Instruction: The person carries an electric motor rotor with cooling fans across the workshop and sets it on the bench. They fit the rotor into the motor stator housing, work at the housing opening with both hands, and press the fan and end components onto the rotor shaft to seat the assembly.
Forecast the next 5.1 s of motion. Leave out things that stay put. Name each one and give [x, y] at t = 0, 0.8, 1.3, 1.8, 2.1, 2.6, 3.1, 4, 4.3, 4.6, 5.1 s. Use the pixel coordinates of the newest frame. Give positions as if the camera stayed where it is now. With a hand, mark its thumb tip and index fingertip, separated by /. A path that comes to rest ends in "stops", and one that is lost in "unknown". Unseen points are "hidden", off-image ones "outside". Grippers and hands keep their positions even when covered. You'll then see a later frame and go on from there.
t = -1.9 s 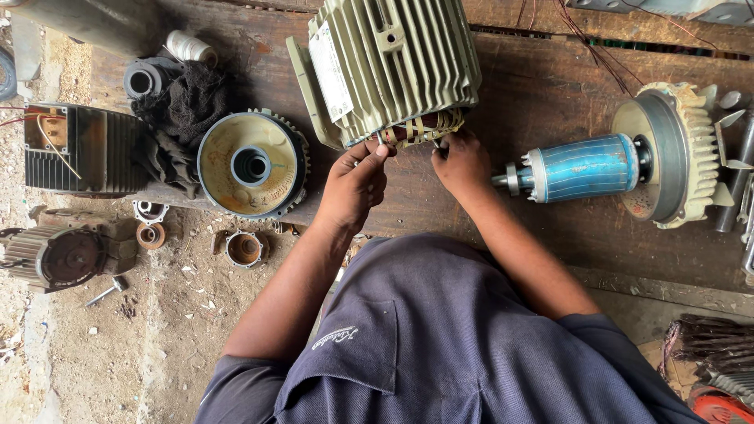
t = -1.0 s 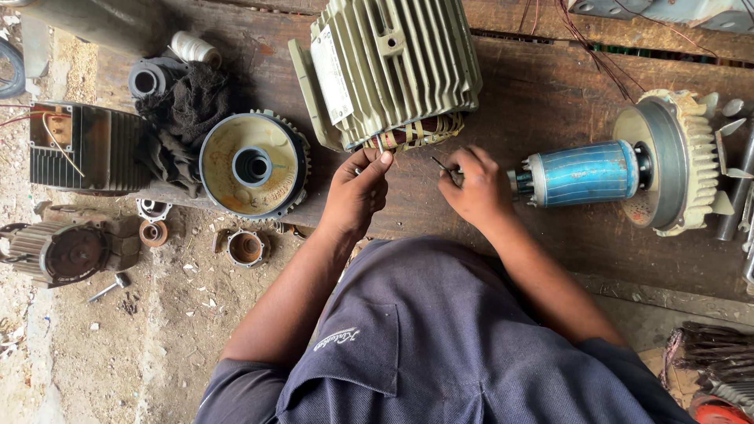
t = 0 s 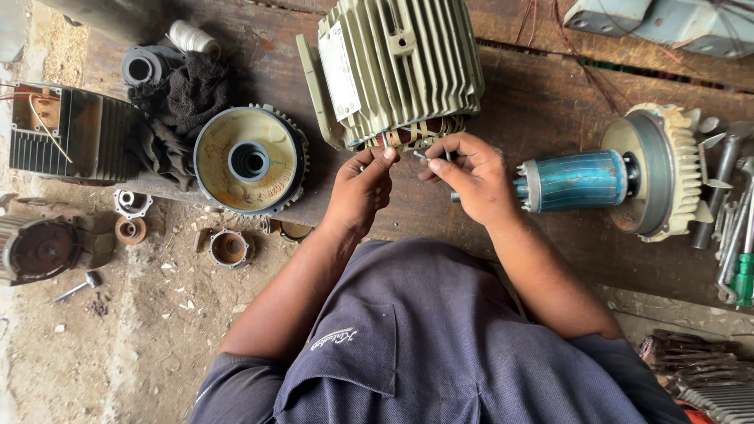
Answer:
small steel bolts: [426, 157] [431, 153] [432, 154] [430, 156] [429, 155] [431, 157] [439, 158] [573, 179] [655, 224] [732, 255] [749, 248]
single steel bolt: [385, 141] [390, 142] [388, 139] [387, 140] [385, 139] [385, 139] [412, 177] [533, 205] [598, 236] [654, 256] [686, 248]
left hand: [384, 151]/[396, 157] [388, 151]/[399, 154] [389, 145]/[390, 153] [384, 146]/[397, 147] [384, 145]/[397, 147] [382, 142]/[392, 147] [401, 164]/[418, 174] [542, 180]/[560, 181] [601, 214]/[612, 208] [655, 237]/[677, 231] [681, 199]/[712, 233]
right hand: [435, 163]/[432, 156] [439, 160]/[437, 152] [441, 160]/[439, 153] [440, 163]/[436, 155] [439, 162]/[435, 154] [440, 163]/[436, 155] [447, 164]/[445, 156] [584, 187]/[590, 178] [662, 232]/[668, 224] [717, 268]/[725, 255] outside

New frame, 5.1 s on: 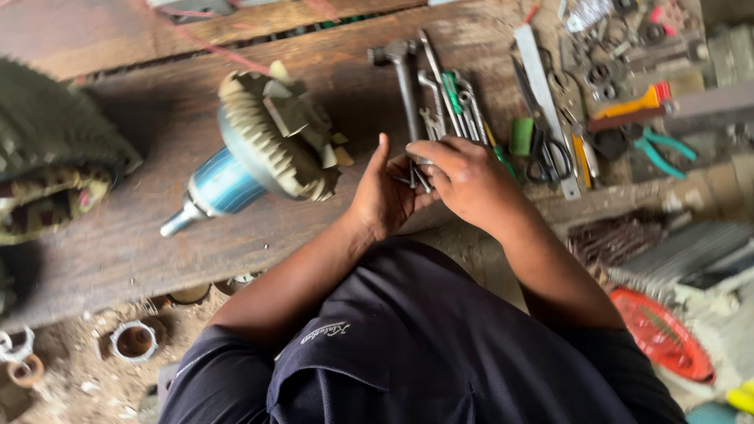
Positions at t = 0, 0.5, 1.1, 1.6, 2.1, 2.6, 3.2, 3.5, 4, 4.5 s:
small steel bolts: [421, 163] [433, 165] [433, 172] [438, 159] [443, 147] [525, 79] [540, 42] [547, 44] hidden hidden
left hand: [382, 136]/[429, 153] [420, 145]/[449, 154] [412, 137]/[452, 159] [403, 134]/[453, 158] [395, 132]/[438, 154] [366, 187]/[384, 196] [332, 239]/[332, 231] [273, 275]/[270, 266] [166, 296]/[154, 287] outside
right hand: [431, 168]/[415, 146] [443, 168]/[449, 163] [434, 181]/[434, 150] [428, 183]/[418, 159] [439, 158]/[436, 140] [513, 87]/[513, 70] [544, 45]/[540, 23] [557, 59]/[562, 44] [424, 98]/[428, 87] [277, 119]/[286, 105]

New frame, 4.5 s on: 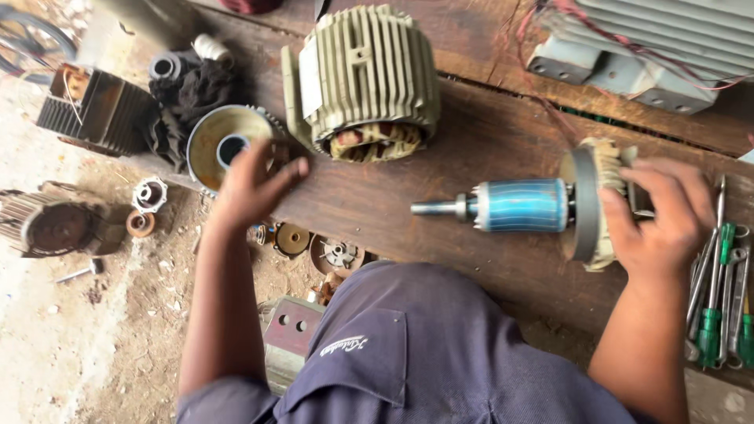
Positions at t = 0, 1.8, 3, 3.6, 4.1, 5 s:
blue rotor with end cover and fan: [554, 205] [549, 218] [532, 215] [536, 223] [515, 209] [514, 234]
left hand: [307, 166]/[294, 142] [341, 132]/[332, 152] [457, 241]/[435, 236] [553, 286]/[544, 279] [534, 299]/[541, 286] [517, 292]/[531, 281]
right hand: [611, 190]/[634, 185] [570, 217]/[567, 175] [551, 197]/[543, 172] [553, 232]/[556, 201] [521, 220]/[515, 181] [534, 269]/[529, 229]

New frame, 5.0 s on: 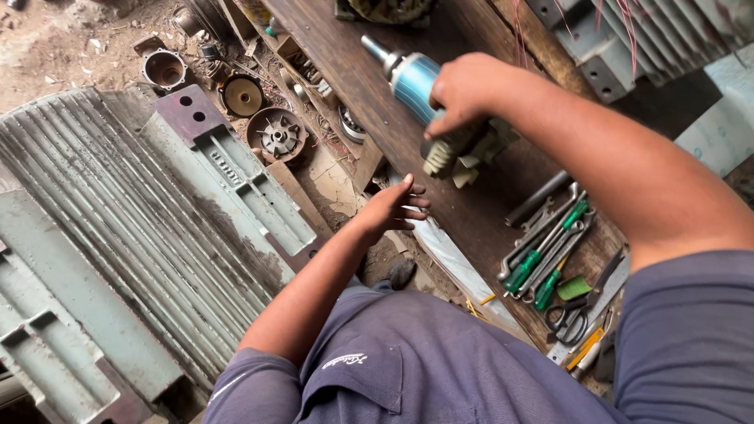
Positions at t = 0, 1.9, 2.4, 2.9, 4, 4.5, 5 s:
green finned motor stator housing: [386, 9] hidden hidden hidden [476, 163] stops
blue rotor with end cover and fan: [434, 104] [507, 340] [495, 381] [486, 415] [473, 384] [473, 404] [411, 382]
right hand: [431, 138]/[447, 113] [497, 413]/[523, 395] outside outside outside outside [389, 421]/[413, 421]

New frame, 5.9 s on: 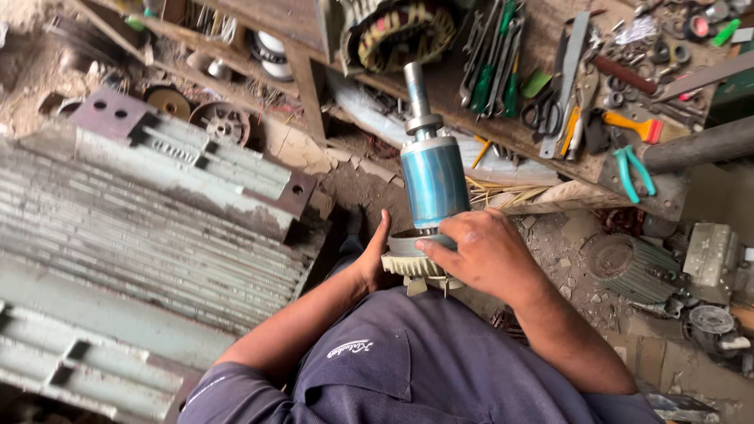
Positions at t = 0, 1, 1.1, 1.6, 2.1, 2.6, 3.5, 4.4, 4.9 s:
blue rotor with end cover and fan: [436, 210] [420, 156] [421, 151] [423, 136] [423, 124] [421, 118] [420, 106] stops
left hand: [382, 211]/[435, 238] [371, 165]/[420, 196] [372, 161]/[421, 192] [373, 146]/[424, 174] [375, 138]/[423, 163] [375, 131]/[422, 157] [375, 117]/[420, 144] [380, 122]/[417, 147] [381, 121]/[418, 145]
right hand: [421, 247]/[446, 241] [398, 176]/[425, 173] [397, 169]/[423, 167] [401, 152]/[430, 149] [402, 143]/[430, 141] [400, 136]/[428, 134] [400, 112]/[426, 113] stops

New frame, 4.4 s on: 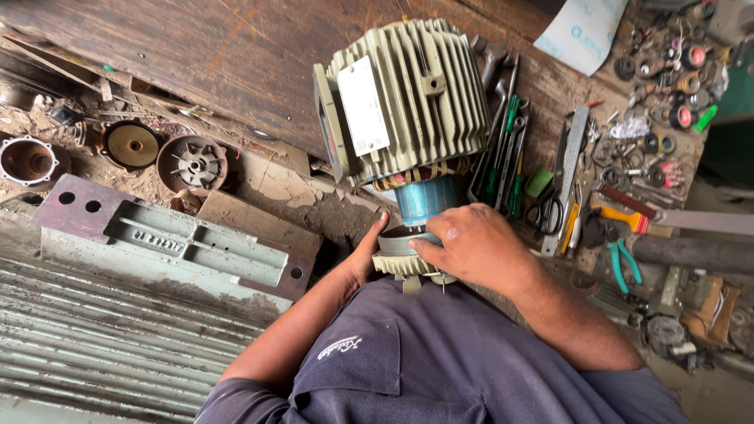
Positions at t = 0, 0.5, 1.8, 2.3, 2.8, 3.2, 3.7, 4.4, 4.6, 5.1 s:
blue rotor with end cover and fan: [429, 213] [427, 211] [424, 211] [419, 212] [402, 216] [415, 213] [420, 213] [416, 211] [412, 210] [396, 220]
left hand: [382, 212]/[419, 229] [383, 209]/[418, 224] [364, 185]/[315, 94] [359, 165]/[309, 75] [331, 147]/[308, 70] [345, 236]/[401, 239] [369, 229]/[409, 230] [364, 221]/[407, 220] [361, 219]/[404, 220] [337, 215]/[376, 222]
right hand: [416, 247]/[443, 241] [414, 243]/[443, 236] [414, 242]/[437, 234] [406, 246]/[430, 240] [385, 248]/[410, 240] [391, 246]/[416, 232] [396, 252]/[424, 232] [383, 251]/[412, 230] [381, 250]/[402, 219] [416, 284]/[438, 230]

